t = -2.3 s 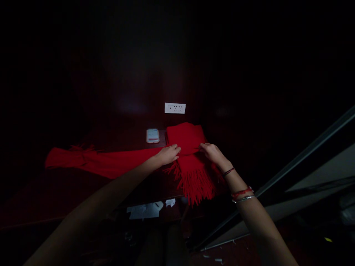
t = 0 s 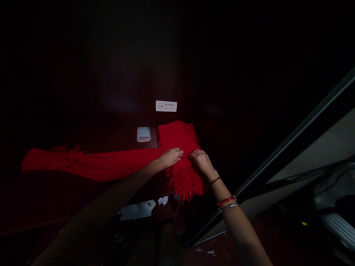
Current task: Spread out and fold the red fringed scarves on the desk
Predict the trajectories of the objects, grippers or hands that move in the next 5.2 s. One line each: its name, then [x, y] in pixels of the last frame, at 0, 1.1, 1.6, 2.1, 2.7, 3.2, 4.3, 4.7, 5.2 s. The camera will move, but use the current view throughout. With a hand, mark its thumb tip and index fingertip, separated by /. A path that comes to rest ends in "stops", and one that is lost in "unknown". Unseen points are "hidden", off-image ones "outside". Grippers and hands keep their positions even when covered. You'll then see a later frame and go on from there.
left hand: [180, 158]/[181, 157] [175, 163]/[181, 162] [176, 160]/[179, 160] [175, 164]/[177, 164] [183, 160]/[188, 157] [177, 146]/[179, 143] [192, 149]/[197, 143] [186, 146]/[190, 141] [179, 154]/[183, 148]
right hand: [190, 157]/[190, 158] [193, 163]/[190, 163] [193, 160]/[191, 161] [193, 163]/[192, 164] [193, 165]/[192, 165] [193, 164]/[192, 165] [192, 165]/[192, 164] [193, 162]/[192, 164] [189, 157]/[192, 151]

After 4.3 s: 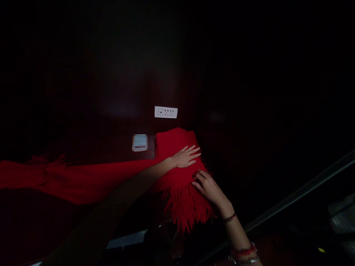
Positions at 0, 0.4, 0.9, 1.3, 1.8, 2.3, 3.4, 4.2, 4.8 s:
left hand: [194, 161]/[199, 155] [187, 157]/[192, 152] [179, 167]/[184, 160] [149, 183]/[155, 170] [138, 180]/[151, 175] [139, 186]/[146, 185] [149, 186]/[152, 175] [145, 170]/[148, 170] [148, 185]/[152, 184]
right hand: [194, 182]/[194, 181] [194, 179]/[194, 181] [190, 172]/[194, 163] [173, 186]/[169, 173] [172, 185]/[170, 182] [171, 188]/[172, 184] [168, 177]/[165, 176] [172, 176]/[169, 173] [180, 181]/[176, 178]

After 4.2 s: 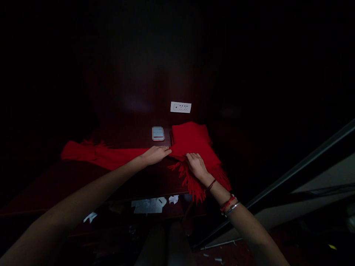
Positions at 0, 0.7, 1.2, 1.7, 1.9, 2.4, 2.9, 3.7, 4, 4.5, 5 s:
long red fringed scarf: [138, 154] [141, 159] [142, 157] [141, 157] [141, 158] [139, 154] [137, 154] [143, 159] stops
left hand: [166, 153]/[168, 154] [168, 166]/[171, 166] [163, 166]/[167, 167] [159, 166]/[164, 167] [159, 168]/[164, 169] [175, 145]/[175, 142] [177, 146]/[176, 145] [178, 170]/[180, 166] [179, 168]/[180, 166] [177, 171]/[179, 172] [180, 168]/[182, 166]
right hand: [188, 160]/[185, 157] [194, 165]/[190, 162] [201, 167]/[196, 163] [207, 166]/[202, 164] [206, 167]/[202, 165] [201, 167]/[195, 163] [192, 167]/[189, 166] [190, 164]/[189, 165] [190, 164]/[189, 165] [192, 169]/[191, 170] [191, 170]/[190, 170]

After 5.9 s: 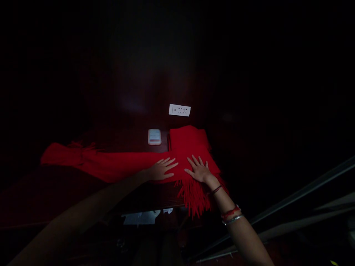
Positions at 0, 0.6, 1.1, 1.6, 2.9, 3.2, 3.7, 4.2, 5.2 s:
left hand: [174, 175]/[178, 163] [169, 175]/[176, 170] [153, 176]/[156, 164] [164, 160]/[167, 154] [119, 178]/[128, 168] [114, 171]/[122, 166] [109, 163]/[122, 157] [129, 171]/[138, 161] [153, 173]/[156, 173]

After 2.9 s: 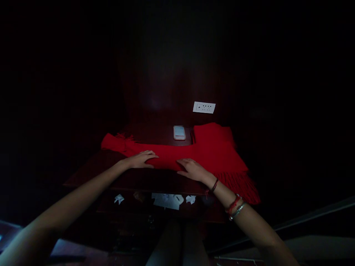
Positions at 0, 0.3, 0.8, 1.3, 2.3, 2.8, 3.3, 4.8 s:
left hand: [153, 165]/[159, 158] [149, 158]/[155, 155] [147, 152]/[155, 147] [160, 160]/[167, 152] [180, 164]/[182, 165] [185, 168]/[188, 168] [188, 174]/[188, 165] [178, 166]/[184, 159]
right hand: [180, 170]/[179, 160] [185, 164]/[182, 163] [192, 169]/[184, 161] [198, 161]/[194, 153] [205, 165]/[202, 163] [212, 167]/[207, 165] [214, 172]/[207, 168] [193, 173]/[191, 170]

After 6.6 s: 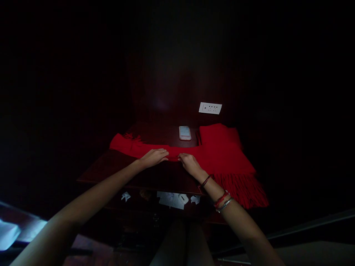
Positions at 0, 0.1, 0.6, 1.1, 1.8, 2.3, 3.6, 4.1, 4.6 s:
long red fringed scarf: [172, 153] [173, 153] [172, 153] [169, 152] [170, 149] [172, 147] [174, 149] [166, 144] [163, 161]
left hand: [168, 159]/[166, 158] [168, 160]/[166, 158] [161, 160]/[162, 158] [160, 158]/[161, 157] [133, 145]/[133, 144] [147, 139]/[151, 134] [151, 151]/[156, 148] [121, 130]/[125, 127] [105, 152]/[107, 150]
right hand: [179, 159]/[179, 160] [177, 161]/[177, 159] [179, 160]/[179, 161] [170, 159]/[170, 159] [193, 149]/[191, 150] [191, 148]/[191, 150] [188, 140]/[186, 141] [191, 140]/[189, 142] [170, 179]/[166, 179]

